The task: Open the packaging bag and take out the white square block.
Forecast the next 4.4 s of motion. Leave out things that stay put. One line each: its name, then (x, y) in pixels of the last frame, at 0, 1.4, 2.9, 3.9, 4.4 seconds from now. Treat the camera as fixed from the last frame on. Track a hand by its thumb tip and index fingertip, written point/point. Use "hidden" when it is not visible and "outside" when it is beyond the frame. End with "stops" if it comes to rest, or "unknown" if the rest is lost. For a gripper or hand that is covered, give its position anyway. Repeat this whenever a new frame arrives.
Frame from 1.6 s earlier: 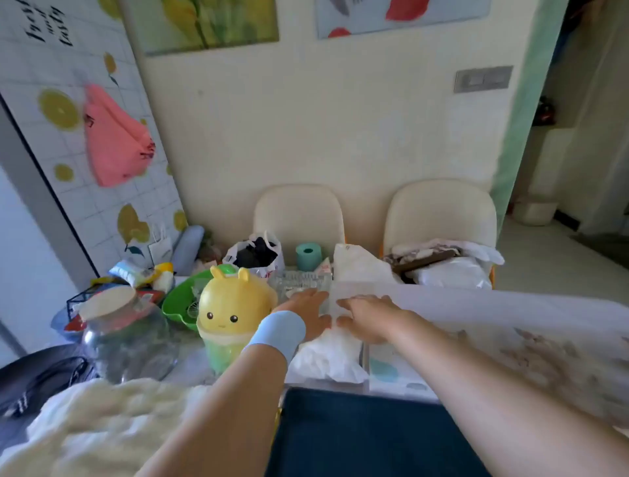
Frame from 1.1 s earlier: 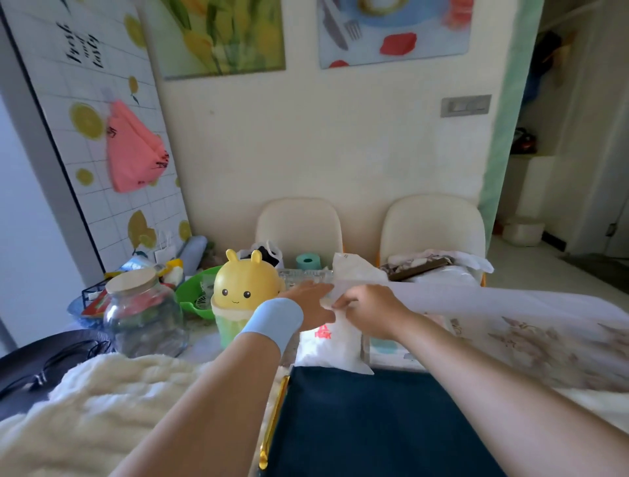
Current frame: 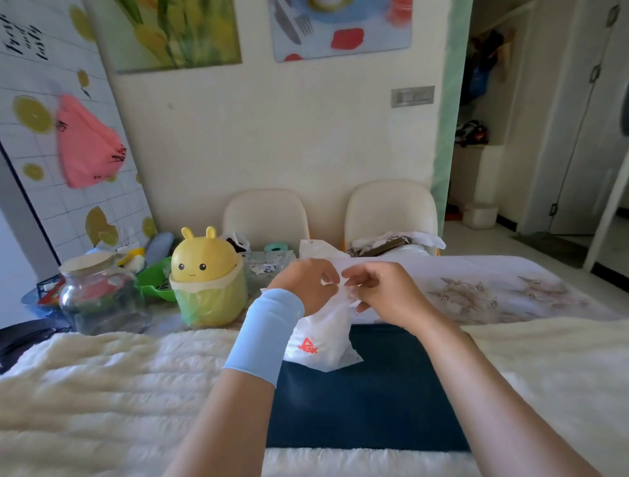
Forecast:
translucent white bag with red logo: (324, 329) (335, 331) (356, 321) (326, 320) (329, 328)
left hand: (334, 283)/(339, 281) (328, 286)/(332, 287) (372, 323)/(316, 260) (324, 345)/(330, 279) (322, 346)/(338, 291)
right hand: (358, 290)/(343, 275) (355, 288)/(352, 293) (368, 278)/(367, 283) (344, 316)/(334, 308) (355, 318)/(350, 332)

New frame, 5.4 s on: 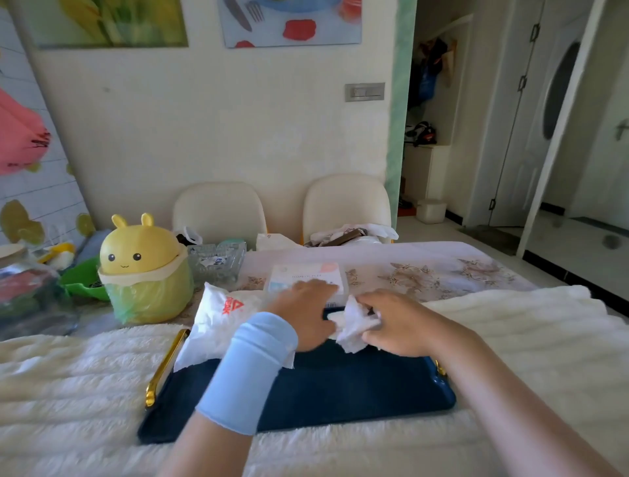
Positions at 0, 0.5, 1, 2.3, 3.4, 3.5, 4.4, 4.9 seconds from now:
translucent white bag with red logo: (224, 325) (224, 325) (263, 334) (283, 336) (259, 316) (257, 320) (228, 341) (251, 324)
bunch of white cotton squares: (354, 325) (383, 334) (359, 342) stops
left hand: (331, 321)/(336, 280) (377, 342)/(357, 283) (264, 296)/(249, 277) (268, 286)/(260, 308) (254, 285)/(265, 273) (250, 288)/(267, 279) (254, 319)/(266, 296) (241, 332)/(255, 284)
right hand: (369, 330)/(358, 317) (369, 319)/(359, 310) (320, 294)/(305, 281) (286, 278)/(280, 278) (286, 297)/(289, 303) (283, 308)/(267, 301) (270, 320)/(265, 310) (309, 300)/(304, 314)

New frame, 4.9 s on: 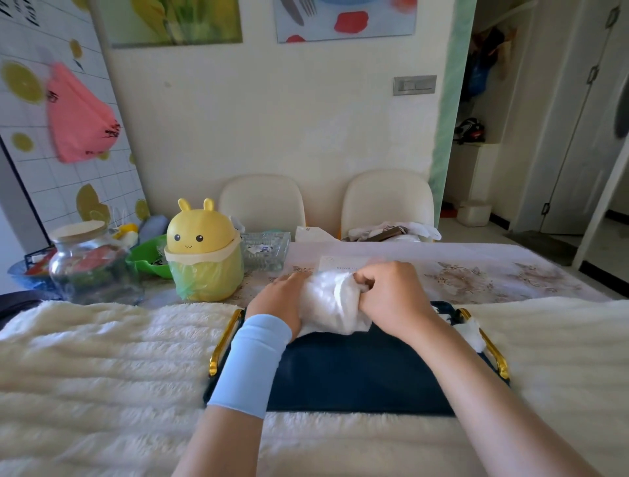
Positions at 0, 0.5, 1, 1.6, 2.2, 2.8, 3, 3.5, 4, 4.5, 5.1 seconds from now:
translucent white bag with red logo: (319, 305) (329, 314) (329, 314) (329, 314) (329, 314) (319, 312) (299, 310) (298, 295) (309, 290) (304, 298) (302, 294)
bunch of white cotton squares: (350, 297) (407, 337) (404, 347) (384, 351) (411, 348) (376, 361) stops
left hand: (293, 316)/(307, 271) (387, 323)/(392, 281) (382, 310)/(392, 279) (376, 336)/(353, 272) (403, 380)/(410, 315) (316, 308)/(293, 279) (282, 274)/(284, 283) (308, 258)/(309, 232) (310, 251)/(315, 260) (305, 239)/(306, 244) (293, 245)/(303, 247)
right hand: (363, 289)/(360, 303) (422, 318)/(395, 284) (404, 308)/(402, 310) (379, 341)/(381, 300) (408, 363)/(405, 297) (330, 307)/(306, 273) (320, 306)/(300, 290) (308, 261)/(312, 227) (325, 241)/(325, 240) (319, 253)/(322, 242) (316, 259)/(320, 247)

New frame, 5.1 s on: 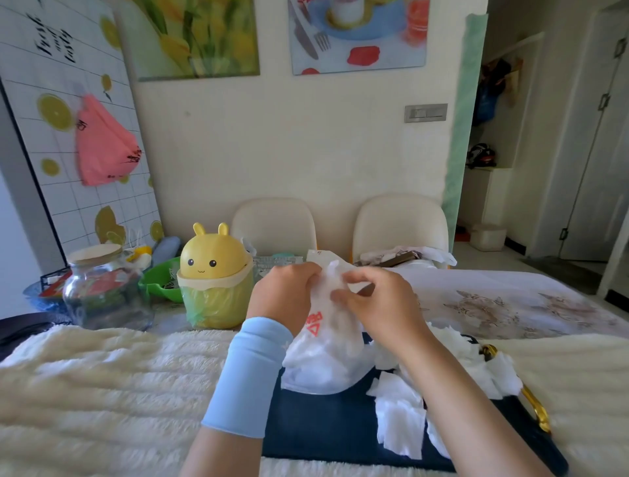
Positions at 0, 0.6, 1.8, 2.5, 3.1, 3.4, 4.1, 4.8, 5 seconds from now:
translucent white bag with red logo: (326, 336) (331, 355) (325, 349) (315, 348) (311, 362) (310, 350) (306, 352) (336, 363) (327, 362)
bunch of white cotton squares: hidden hidden hidden hidden hidden (340, 334) (431, 375) (446, 353) (446, 353)
left hand: (309, 273)/(319, 275) (326, 275)/(316, 291) (299, 305)/(308, 294) (293, 306)/(304, 322) (313, 379)/(327, 311) (289, 363)/(316, 310) (425, 374)/(411, 314) (335, 311)/(338, 302) (321, 331)/(323, 328)
right hand: (333, 289)/(338, 277) (329, 295)/(336, 305) (350, 298)/(344, 297) (342, 354)/(318, 315) (335, 373)/(315, 337) (357, 349)/(360, 349) (425, 339)/(414, 290) (385, 323)/(371, 300) (363, 329)/(343, 320)

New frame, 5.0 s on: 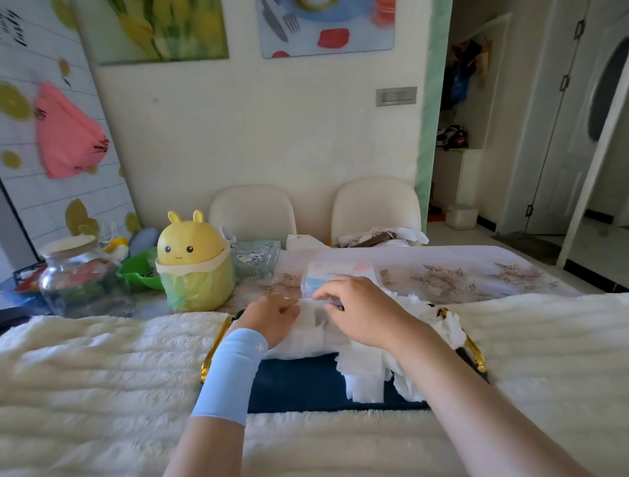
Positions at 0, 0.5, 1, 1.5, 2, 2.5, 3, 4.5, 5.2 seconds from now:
translucent white bag with red logo: (300, 332) (282, 334) (274, 329) (277, 324) (261, 331) (261, 331) (280, 337) (290, 285) (296, 277)
bunch of white cotton squares: hidden hidden hidden (314, 318) (373, 335) (370, 333) (348, 345) stops
left hand: (294, 305)/(297, 303) (267, 297)/(279, 291) (279, 344)/(287, 291) (288, 366)/(283, 298) (342, 325)/(342, 299) (368, 341)/(346, 287) (246, 301)/(248, 300) (283, 235)/(284, 229) (277, 267)/(278, 251)
right hand: (330, 300)/(312, 294) (311, 336)/(286, 330) (295, 342)/(288, 327) (339, 314)/(305, 313) (357, 308)/(350, 280) (356, 321)/(349, 305) (298, 305)/(281, 289) (304, 252)/(318, 235) (321, 250)/(339, 268)

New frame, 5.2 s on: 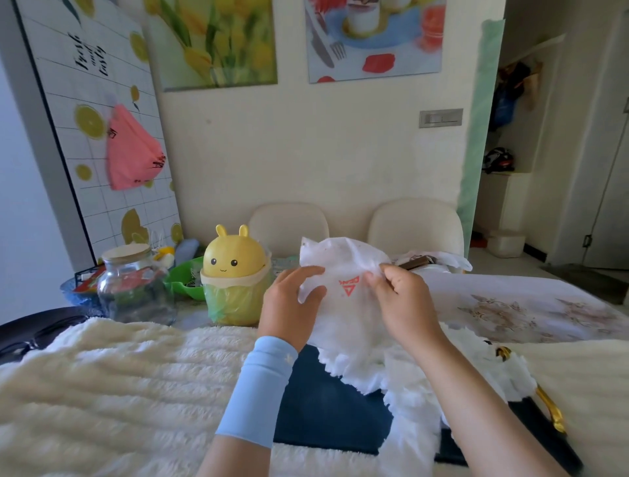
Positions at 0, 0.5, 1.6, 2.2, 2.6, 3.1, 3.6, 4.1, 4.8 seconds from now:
translucent white bag with red logo: (346, 300) (330, 281) (336, 273) (324, 268) (328, 284) (320, 286) (332, 279) (307, 283) (335, 283)
bunch of white cotton squares: (349, 366) (327, 341) (333, 371) stops
small bunch of white cotton squares: hidden hidden hidden hidden hidden hidden (341, 306) (338, 352) (310, 412)
left hand: (323, 287)/(325, 270) (307, 268)/(310, 265) (300, 278)/(309, 237) (312, 285)/(292, 246) (317, 283)/(319, 283) (290, 270)/(298, 281) (301, 273)/(314, 275) (277, 265)/(289, 263) (303, 271)/(294, 294)
right hand: (370, 272)/(391, 293) (342, 300)/(343, 300) (365, 275)/(385, 258) (356, 282)/(353, 285) (348, 278)/(354, 274) (325, 298)/(350, 277) (328, 311)/(345, 316) (323, 328)/(326, 330) (355, 284)/(356, 270)

